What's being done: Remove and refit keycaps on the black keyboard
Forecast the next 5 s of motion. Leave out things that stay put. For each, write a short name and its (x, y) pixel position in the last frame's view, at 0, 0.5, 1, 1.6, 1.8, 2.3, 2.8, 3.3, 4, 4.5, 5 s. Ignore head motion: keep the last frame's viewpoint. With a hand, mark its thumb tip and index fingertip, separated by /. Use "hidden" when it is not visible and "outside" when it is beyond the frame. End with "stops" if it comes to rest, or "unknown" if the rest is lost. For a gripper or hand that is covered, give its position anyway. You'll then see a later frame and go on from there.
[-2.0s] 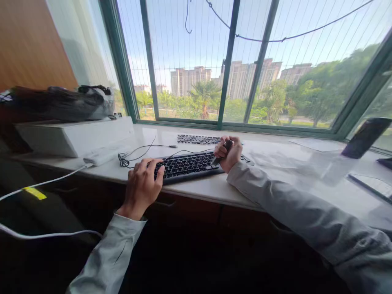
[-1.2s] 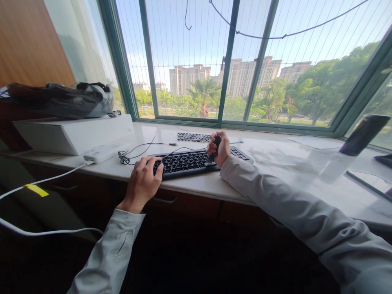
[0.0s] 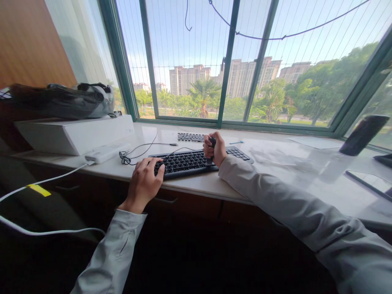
black handheld keycap puller tool: (211, 149) (219, 150) (219, 152) (219, 150) (220, 152) (217, 151) (219, 153) (214, 151) (219, 153) stops
right hand: (209, 132)/(212, 142) (221, 135)/(224, 144) (222, 137)/(225, 145) (221, 135)/(223, 145) (225, 139)/(227, 147) (219, 134)/(220, 145) (228, 140)/(227, 148) (217, 134)/(218, 146) (227, 137)/(225, 147) (227, 137)/(225, 146) (227, 141)/(226, 148)

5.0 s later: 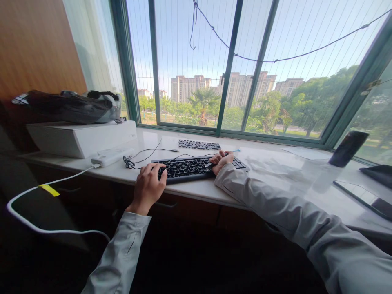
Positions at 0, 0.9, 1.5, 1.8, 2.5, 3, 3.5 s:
black handheld keycap puller tool: (217, 160) (218, 151) (223, 149) (227, 151) (223, 151) stops
right hand: (225, 149)/(225, 156) (215, 150)/(216, 149) (222, 148)/(220, 148) (227, 142)/(224, 148) (224, 149)/(218, 147) (223, 151)/(218, 150) (222, 154)/(222, 149)

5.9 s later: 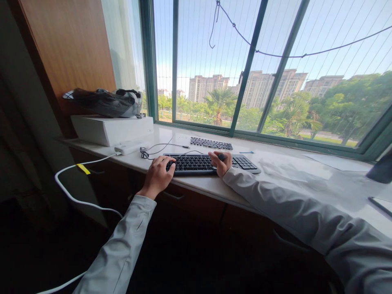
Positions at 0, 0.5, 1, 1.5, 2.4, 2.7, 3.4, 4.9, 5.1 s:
black handheld keycap puller tool: hidden (229, 154) (215, 147) (209, 152) (205, 151) (203, 152) hidden (207, 148) (204, 150)
left hand: (173, 164)/(176, 162) (173, 164)/(176, 162) (173, 164)/(176, 162) (173, 165)/(176, 162) (196, 162)/(196, 160) (199, 163)/(199, 163) stops

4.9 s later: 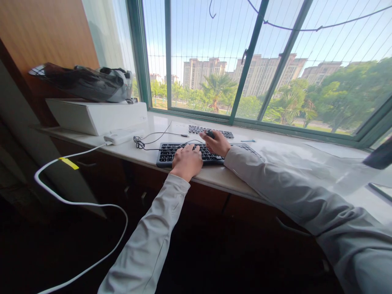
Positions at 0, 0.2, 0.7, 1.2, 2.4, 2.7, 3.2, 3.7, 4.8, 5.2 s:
black handheld keycap puller tool: (211, 136) (208, 138) (204, 143) (210, 137) (204, 141) (202, 143) (212, 146) hidden (224, 154) (226, 152)
right hand: (200, 134)/(206, 142) (197, 138)/(206, 146) (195, 142)/(204, 147) (198, 138)/(206, 144) (195, 145)/(205, 148) (196, 147)/(206, 149) (206, 154)/(212, 152) unknown

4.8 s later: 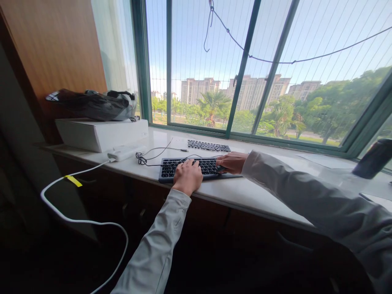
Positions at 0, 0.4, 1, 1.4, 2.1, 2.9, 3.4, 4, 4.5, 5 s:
black handheld keycap puller tool: (222, 168) (223, 166) (218, 151) (221, 150) (227, 148) (211, 153) (206, 154) (199, 159) (198, 162) (214, 155)
right hand: (220, 173)/(218, 168) (220, 171)/(221, 170) (208, 145)/(214, 152) unknown

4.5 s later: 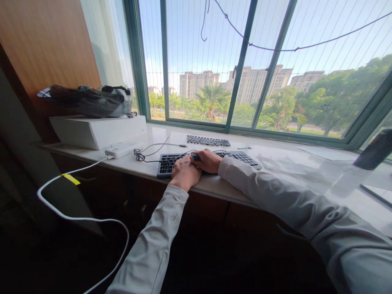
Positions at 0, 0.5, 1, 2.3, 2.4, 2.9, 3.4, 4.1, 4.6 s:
black handheld keycap puller tool: (196, 157) (212, 150) (230, 152) (220, 162) (221, 163) (220, 164) stops
right hand: (191, 161)/(192, 164) (207, 152)/(212, 156) (223, 136)/(233, 141) (213, 143)/(223, 152) (213, 143)/(223, 152) (212, 145)/(221, 153) (212, 149)/(221, 157) (216, 148)/(221, 158) (219, 152)/(223, 158)

